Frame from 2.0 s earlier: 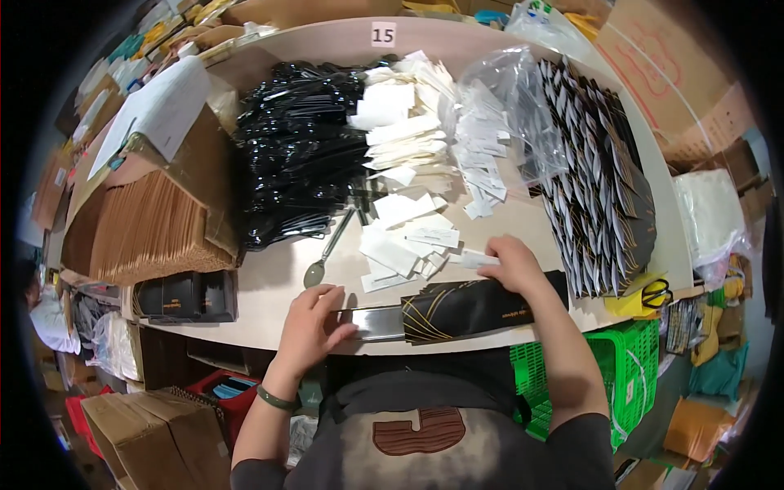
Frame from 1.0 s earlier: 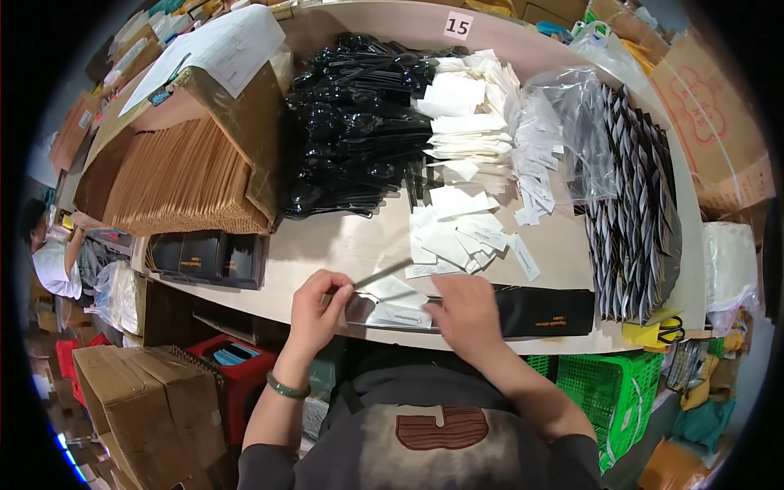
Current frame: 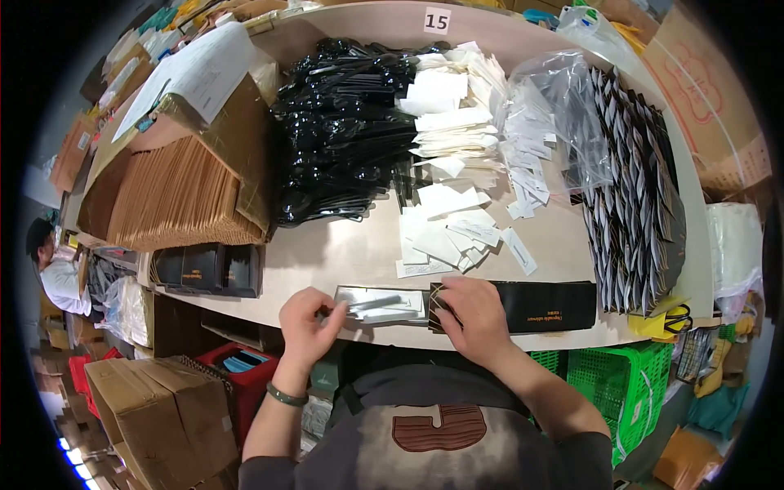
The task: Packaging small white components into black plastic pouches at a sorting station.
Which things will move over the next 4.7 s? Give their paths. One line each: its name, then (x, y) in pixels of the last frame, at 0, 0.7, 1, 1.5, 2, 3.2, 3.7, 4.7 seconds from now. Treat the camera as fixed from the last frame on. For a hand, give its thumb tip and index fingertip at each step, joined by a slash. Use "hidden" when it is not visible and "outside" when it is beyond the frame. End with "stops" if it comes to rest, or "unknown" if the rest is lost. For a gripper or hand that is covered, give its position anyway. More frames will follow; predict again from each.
steel loading scoop: (382, 306) (382, 306) (382, 306) (382, 306) (405, 304) (515, 320) (422, 314) (392, 308)
black pouch with gold lines: (521, 306) (521, 306) (521, 306) (510, 319) (523, 314) hidden hidden hidden
black pouch with gold lines: hidden hidden hidden (557, 292) (557, 292) (564, 304) (546, 306) (519, 309)
dark plastic spoon: (368, 304) (384, 302) (384, 302) hidden hidden hidden hidden hidden
wooden chopsticks: hidden hidden (181, 200) (392, 290) hidden hidden hidden hidden
white napkin with sachet: (390, 306) (390, 306) (390, 306) (413, 302) hidden hidden hidden hidden
left hand: (346, 302)/(336, 310) (198, 193)/(195, 187) (201, 248)/(212, 245) (385, 298)/(372, 287) (380, 310)/(360, 270) (458, 358)/(475, 325) (379, 345)/(388, 300) (338, 232)/(333, 219)
right hand: (433, 321)/(433, 295) (424, 336)/(415, 312) (440, 335)/(426, 315) (424, 335)/(417, 303) (443, 337)/(436, 306) (478, 342)/(484, 305) (460, 305)/(470, 308) (461, 214)/(461, 210)

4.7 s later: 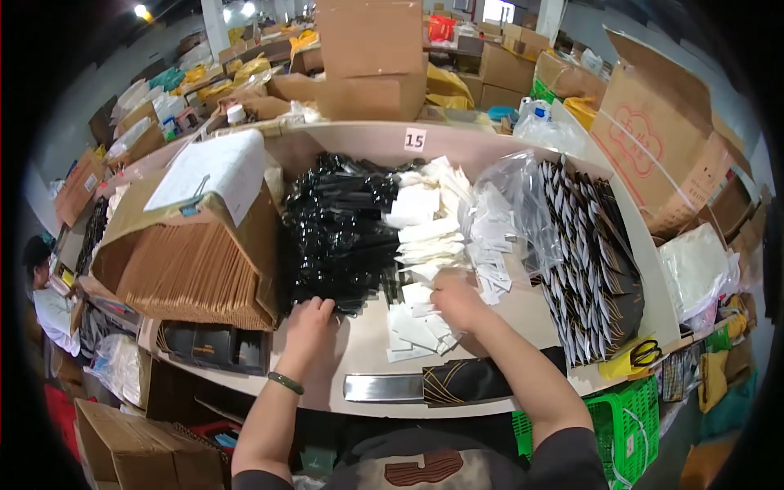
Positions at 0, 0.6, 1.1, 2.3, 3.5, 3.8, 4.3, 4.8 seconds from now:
steel loading scoop: (385, 388) (385, 388) (385, 388) (385, 388) (385, 388) (385, 388) (385, 379) (457, 375)
dark plastic spoon: hidden hidden hidden (360, 347) (356, 324) stops
wooden chopsticks: hidden hidden hidden hidden (339, 383) (384, 377) hidden hidden
white napkin with sachet: (420, 295) (385, 380) (389, 384) (389, 384) (389, 384) hidden hidden hidden
left hand: (333, 321)/(329, 310) (338, 311)/(338, 307) (344, 277)/(346, 275) (348, 363)/(351, 352) (294, 378)/(299, 376) (368, 383)/(362, 370) (374, 387)/(381, 362) (435, 425)/(438, 395)
right hand: (438, 303)/(437, 300) (393, 383)/(400, 377) (418, 383)/(420, 372) (416, 404)/(398, 389) (436, 401)/(415, 391) (419, 404)/(409, 381) (408, 391)/(401, 383) (482, 400)/(476, 371)

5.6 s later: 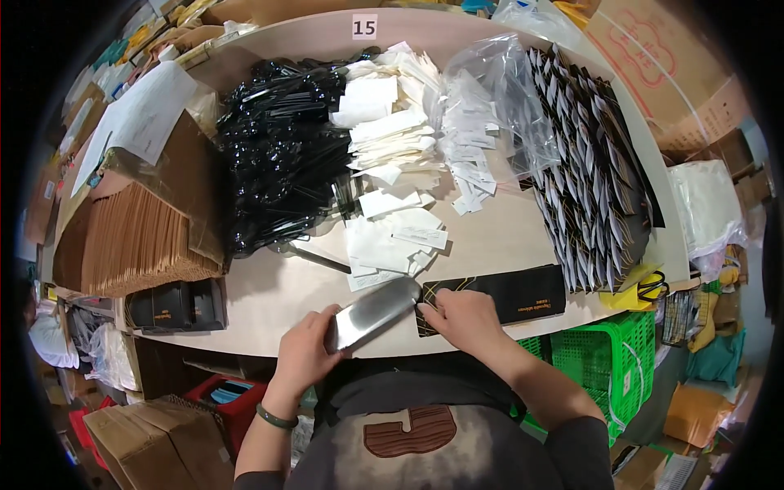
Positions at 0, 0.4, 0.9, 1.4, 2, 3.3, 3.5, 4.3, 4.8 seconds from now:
steel loading scoop: (374, 314) (376, 318) (354, 322) (353, 318) (353, 318) (353, 318) (353, 318) (310, 252) (440, 315)
black pouch with gold lines: (500, 298) (499, 297) (471, 304) (471, 304) (471, 304) (471, 304) (468, 324) (694, 229) hidden
white napkin with sachet: hidden hidden (412, 248) (383, 241) (348, 308) (369, 312) hidden hidden hidden
left hand: (338, 353)/(337, 308) (341, 355)/(340, 309) (314, 315)/(306, 286) (300, 261)/(301, 253) (311, 319)/(315, 307) (283, 323)/(286, 318) (337, 318)/(325, 305) (312, 297)/(296, 288) (417, 363)/(419, 335)
right hand: (426, 310)/(442, 312) (420, 305)/(432, 304) (429, 252)/(433, 244) (391, 246)/(395, 246) (372, 311)/(372, 298) (404, 333)/(384, 322) (387, 344)/(375, 321) (546, 128)/(596, 154) (442, 333)/(439, 306)

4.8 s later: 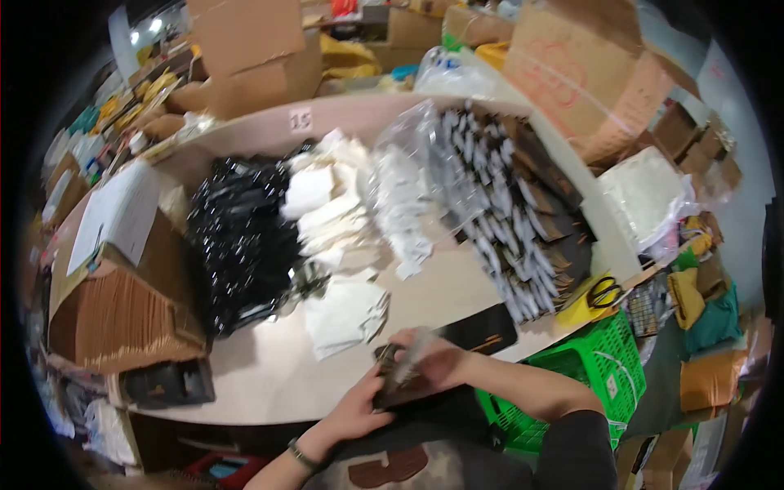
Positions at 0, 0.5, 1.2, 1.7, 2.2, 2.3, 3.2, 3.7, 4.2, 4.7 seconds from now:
steel loading scoop: (404, 367) (351, 375) (335, 394) (313, 389) stops
black pouch with gold lines: (466, 338) (457, 339) (435, 352) stops
clear plastic bag: (428, 165) (428, 165) (411, 154) (400, 180) (351, 175) (372, 145) (620, 95) (646, 170) (626, 164) (619, 153)
heap of small white sachets: (404, 214) (404, 214) (404, 214) (408, 232) (396, 254) (396, 249) (414, 259) (414, 259) (414, 259) (413, 251)
left hand: (390, 412)/(388, 387) (327, 408)/(315, 377) (306, 399)/(293, 380) (381, 358)/(383, 336) (411, 337)/(407, 322) (410, 338)/(406, 322) (393, 336)/(392, 325) (416, 338)/(410, 320) (389, 333)/(390, 317) (340, 275)/(354, 248)
right hand: (408, 383)/(401, 360) (386, 363)/(399, 362) (412, 142)/(433, 129) (414, 163)/(419, 149) (404, 182)/(394, 161) (411, 163)/(409, 144) (672, 141)/(669, 137) (683, 194)/(695, 197) (602, 185)/(604, 183) (424, 310)/(438, 298)

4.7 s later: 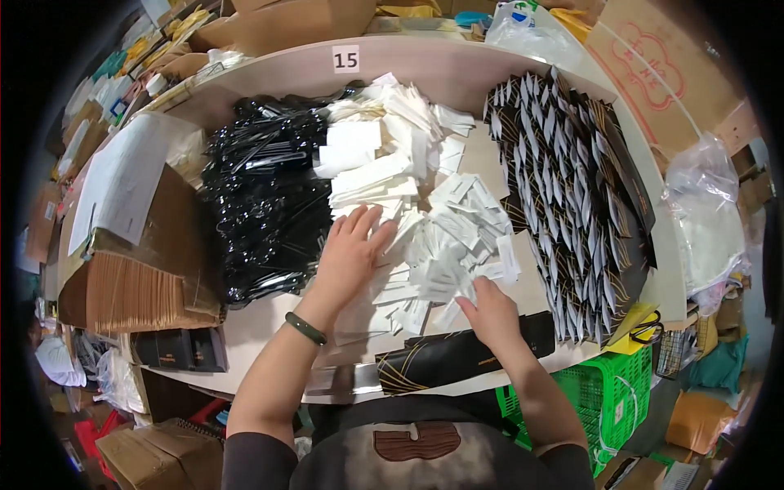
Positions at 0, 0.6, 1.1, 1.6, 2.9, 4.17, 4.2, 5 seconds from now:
white napkin with sachet: hidden hidden hidden hidden (355, 321) (343, 380) stops
heap of small white sachets: (456, 239) (447, 242) (441, 237) (422, 241) (408, 251) stops
stack of white folded napkins: (371, 190) (385, 203) (338, 246) (315, 260) (313, 251) (324, 273) stops
left hand: (370, 254)/(389, 226) (365, 240)/(394, 181) (337, 275)/(350, 244) (323, 315)/(322, 264) (325, 275)/(323, 250) (249, 250)/(247, 249) (243, 251)/(241, 250) (324, 386)/(328, 372)
right hand: (457, 303)/(473, 291) (429, 295)/(443, 276) (423, 283)/(432, 265) (432, 267)/(442, 263) (366, 343)/(371, 333) (339, 329)/(324, 321) (340, 325)/(328, 317) (371, 381)/(364, 374)

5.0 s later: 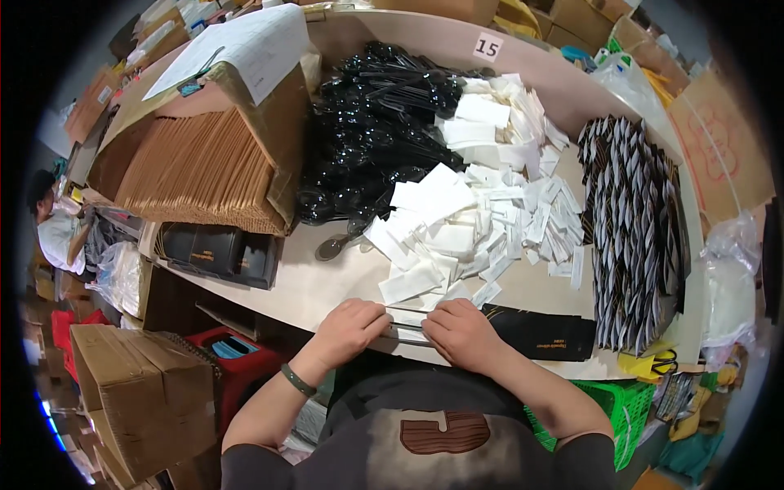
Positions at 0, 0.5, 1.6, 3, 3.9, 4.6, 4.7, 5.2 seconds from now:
steel loading scoop: (407, 326) (407, 326) (407, 326) (407, 326) (407, 326) (396, 315) (397, 256) (516, 365)
black pouch with gold lines: (527, 334) (527, 334) (527, 334) (527, 334) (507, 332) (488, 322) (579, 289) (555, 234)
dark plastic spoon: (407, 327) (391, 331) (391, 331) (391, 331) hidden hidden hidden hidden
wooden chopsticks: hidden hidden hidden (377, 295) (409, 313) hidden hidden hidden
left hand: (376, 332)/(386, 318) (409, 276)/(414, 247) (360, 296)/(373, 283) (315, 316)/(324, 310) (400, 323)/(389, 311) (357, 318)/(363, 296) (361, 305)/(355, 288) (462, 388)/(470, 360)
right hand: (429, 337)/(427, 328) (400, 175)/(403, 115) (357, 246)/(339, 200) (521, 241)/(528, 221) (437, 356)/(448, 335) (445, 322)/(451, 312) (516, 249)/(523, 243) (472, 347)/(483, 323)

